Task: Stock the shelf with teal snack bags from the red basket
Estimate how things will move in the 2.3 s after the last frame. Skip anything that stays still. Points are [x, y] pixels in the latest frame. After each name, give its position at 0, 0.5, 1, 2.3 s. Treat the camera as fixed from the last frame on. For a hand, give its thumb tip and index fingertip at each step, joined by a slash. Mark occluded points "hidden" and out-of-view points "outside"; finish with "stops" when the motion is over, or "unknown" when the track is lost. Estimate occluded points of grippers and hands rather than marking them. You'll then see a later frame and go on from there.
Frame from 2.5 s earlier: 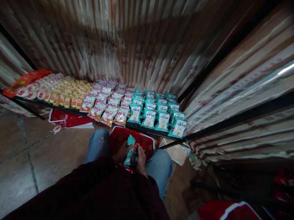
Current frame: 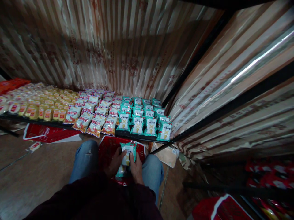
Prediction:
teal snack bag: [128, 153] [137, 151] [145, 146] [161, 140]
left hand: [127, 151]/[126, 149] [136, 142]/[135, 142] [145, 138]/[143, 139] [153, 146]/[155, 135]
right hand: [131, 153]/[130, 151] [143, 150]/[139, 149] [148, 146]/[148, 142] [162, 142]/[165, 140]

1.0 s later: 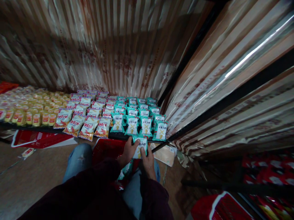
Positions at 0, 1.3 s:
teal snack bag: [140, 147] [156, 140]
left hand: [139, 140]/[138, 140] [148, 147]/[150, 136]
right hand: [142, 148]/[142, 144] [157, 143]/[160, 140]

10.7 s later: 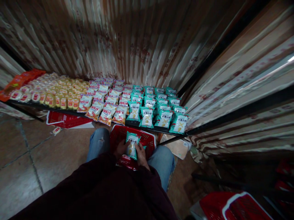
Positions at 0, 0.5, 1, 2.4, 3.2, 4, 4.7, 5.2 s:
teal snack bag: [132, 145] [133, 143] [135, 142] [135, 139] [132, 139] [136, 139] [138, 132] [137, 124]
right hand: [136, 144]/[135, 140] [134, 146]/[134, 141] [138, 145]/[137, 140] [139, 146]/[137, 140] [139, 144]/[139, 140] [134, 146]/[139, 139] [141, 138]/[142, 133] [139, 131]/[142, 125]

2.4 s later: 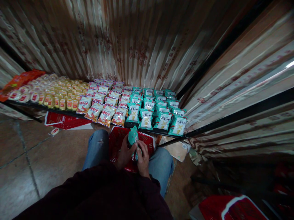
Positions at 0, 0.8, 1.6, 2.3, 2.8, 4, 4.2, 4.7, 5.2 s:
teal snack bag: [134, 141] [131, 141] [135, 141] [137, 134] [136, 126] [136, 118] [137, 117] [140, 117] [139, 116]
left hand: [136, 143]/[132, 136] [129, 139]/[128, 136] [132, 142]/[132, 138] [135, 140]/[132, 130] [133, 132]/[131, 124] [134, 123]/[132, 116] [134, 121]/[133, 114] [138, 123]/[141, 116] [137, 121]/[139, 112]
right hand: [138, 148]/[136, 142] [138, 145]/[138, 141] [133, 148]/[138, 140] [140, 140]/[141, 135] [138, 133]/[141, 127] [146, 120]/[154, 115] stops

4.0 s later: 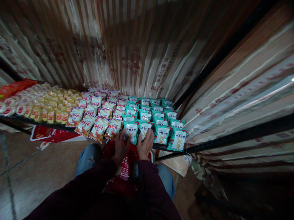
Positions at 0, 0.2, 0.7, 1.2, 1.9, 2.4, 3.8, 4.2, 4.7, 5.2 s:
left hand: [128, 138]/[126, 129] [129, 135]/[127, 127] [133, 137]/[135, 130] [132, 135]/[133, 126] [133, 133]/[133, 126] [136, 136]/[136, 127] [133, 134]/[134, 127] [135, 135]/[135, 127] [128, 125]/[122, 116] [131, 122]/[126, 114]
right hand: [141, 135]/[150, 129] [142, 133]/[149, 127] [142, 133]/[148, 127] [142, 132]/[149, 126] [142, 131]/[149, 125] [140, 132]/[149, 126] [143, 133]/[149, 126] [141, 133]/[149, 126] [135, 135]/[140, 127] [134, 132]/[140, 123]

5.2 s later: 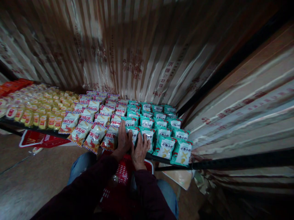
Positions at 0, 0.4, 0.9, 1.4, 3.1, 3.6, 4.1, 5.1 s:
teal snack bag: hidden hidden hidden hidden hidden hidden [125, 178] [133, 177]
right hand: [132, 142]/[139, 133] [132, 141]/[138, 132] [138, 143]/[142, 135] [139, 143]/[142, 135] unknown

